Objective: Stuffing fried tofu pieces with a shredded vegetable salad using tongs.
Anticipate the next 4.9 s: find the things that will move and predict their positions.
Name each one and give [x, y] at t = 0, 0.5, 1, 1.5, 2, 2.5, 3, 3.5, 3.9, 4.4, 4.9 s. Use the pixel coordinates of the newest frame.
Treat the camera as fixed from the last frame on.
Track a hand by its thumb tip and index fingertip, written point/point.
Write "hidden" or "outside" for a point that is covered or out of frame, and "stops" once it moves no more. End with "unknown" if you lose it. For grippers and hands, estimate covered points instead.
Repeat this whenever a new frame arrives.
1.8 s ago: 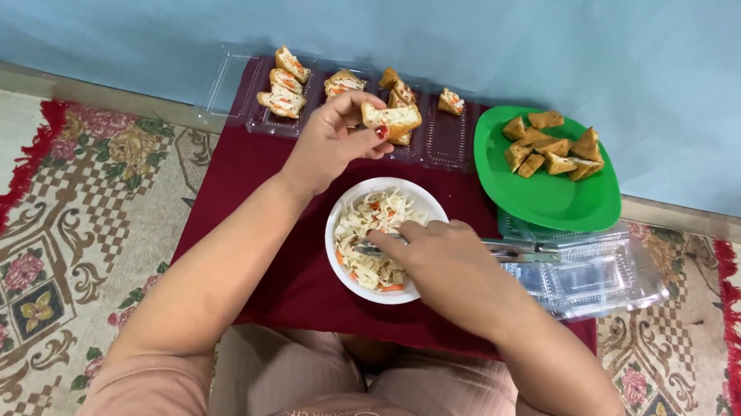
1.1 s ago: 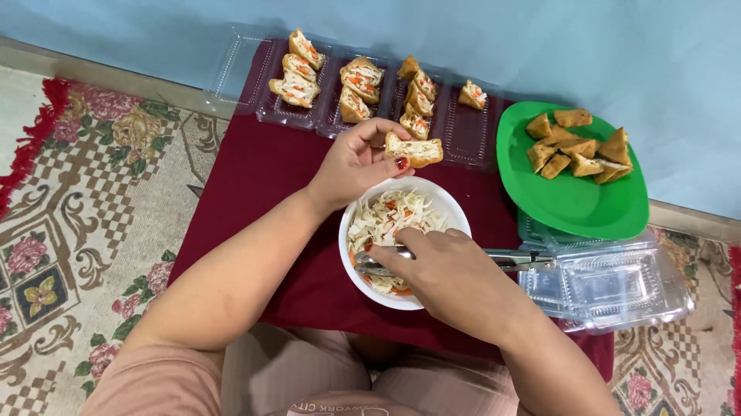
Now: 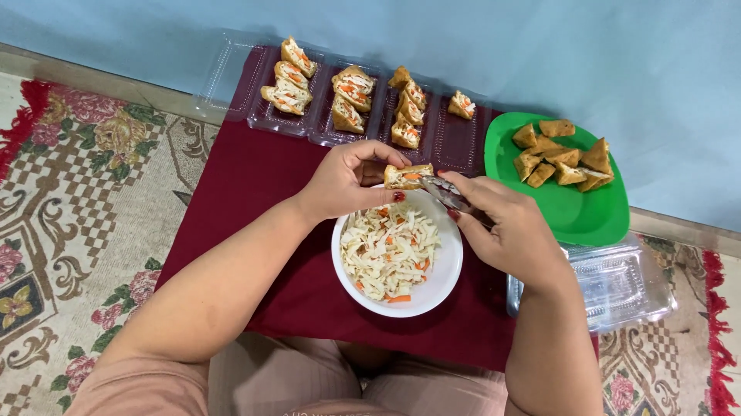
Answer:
fried tofu piece: [408, 177] [400, 168] [379, 145] [376, 159] [367, 152] [377, 159] [368, 149] [374, 142] [383, 151] [398, 185] [399, 194]
metal tongs: [480, 217] [489, 218] [483, 221] [479, 219] [482, 242] [496, 278] [492, 257] [486, 252] [512, 249] [536, 246] [528, 245]
left hand: [406, 199]/[402, 164] [402, 183]/[399, 154] [373, 146]/[382, 127] [380, 164]/[381, 143] [370, 157]/[373, 134] [376, 164]/[388, 136] [368, 156]/[379, 136] [369, 161]/[381, 125] [379, 170]/[385, 133] [377, 196]/[404, 169] [381, 208]/[413, 184]
right hand: [461, 214]/[445, 177] [455, 210]/[441, 165] [452, 208]/[439, 163] [449, 206]/[438, 163] [442, 233]/[422, 191] [429, 290]/[402, 256] [443, 260]/[414, 224] [439, 256]/[411, 226] [451, 244]/[416, 219] [455, 237]/[444, 205] [447, 231]/[444, 204]

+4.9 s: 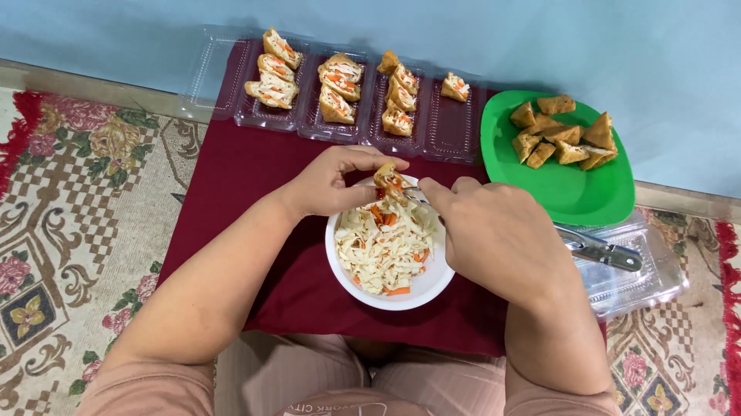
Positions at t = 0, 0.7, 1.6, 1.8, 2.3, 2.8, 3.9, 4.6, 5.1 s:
fried tofu piece: [389, 181] [365, 151] [364, 149] [363, 152] [368, 147] [358, 147] [358, 143] [363, 147] [363, 157]
metal tongs: [521, 226] [522, 233] [500, 219] [487, 216] [505, 224] [497, 222] [499, 226] [491, 232] [471, 237]
left hand: [372, 197]/[402, 170] [358, 162]/[374, 153] [358, 161]/[374, 133] [358, 161]/[376, 134] [357, 153]/[375, 132] [348, 150]/[370, 135] [358, 146]/[369, 128] [361, 151]/[374, 119] [360, 160]/[364, 139]
right hand: [437, 216]/[433, 188] [447, 225]/[437, 176] [434, 207]/[428, 154] [424, 201]/[414, 152] [440, 212]/[430, 161] [432, 210]/[423, 160] [435, 216]/[422, 166] [443, 244]/[408, 198] [424, 232]/[400, 199]

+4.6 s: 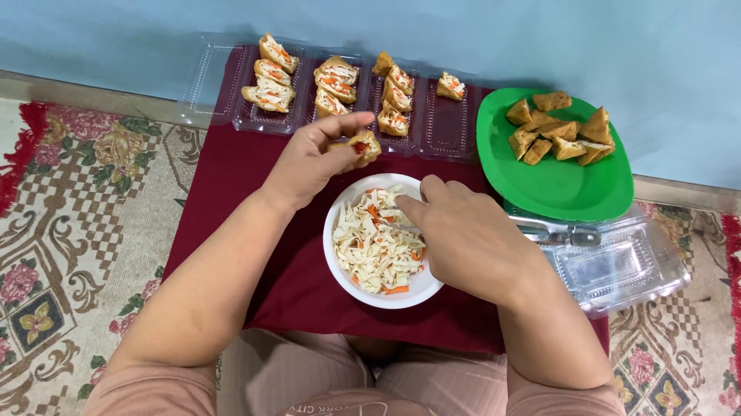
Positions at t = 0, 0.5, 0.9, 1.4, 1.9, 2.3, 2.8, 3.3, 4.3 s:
metal tongs: [489, 229] [469, 235] [480, 217] [499, 203] [485, 206] [491, 212] [497, 217] stops
left hand: [356, 152]/[369, 120] [356, 161]/[360, 139] [353, 154]/[357, 132] [353, 158]/[373, 131] [355, 164]/[382, 134] [359, 161]/[376, 132] [353, 160]/[373, 137] [369, 183]/[378, 143] [362, 182]/[378, 139]
right hand: [441, 243]/[405, 197] [422, 231]/[398, 199] [434, 223]/[402, 200] [419, 200]/[410, 155] [423, 194]/[409, 152] [425, 202]/[417, 152] [434, 211]/[422, 165] [435, 212]/[422, 165] [432, 217]/[421, 169]

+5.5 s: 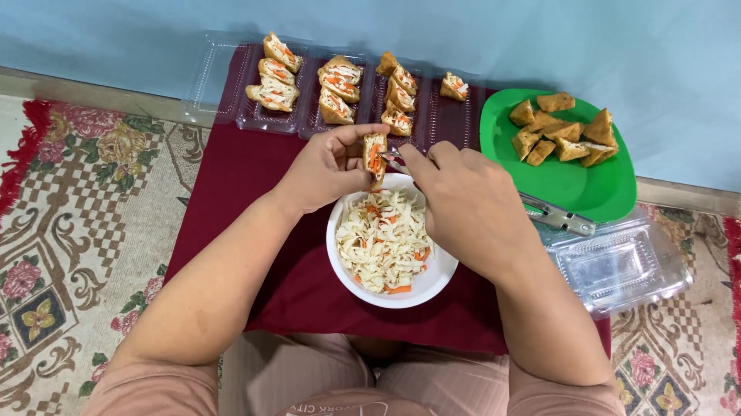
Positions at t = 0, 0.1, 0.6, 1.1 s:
metal tongs: [489, 193] [486, 194] [479, 212] [490, 204]
left hand: [367, 184]/[388, 131] [367, 183]/[388, 133] [368, 185]/[390, 140] [368, 160]/[375, 132]
right hand: [434, 193]/[410, 144] [431, 187]/[411, 141] [431, 187]/[406, 158] [446, 186]/[430, 141]

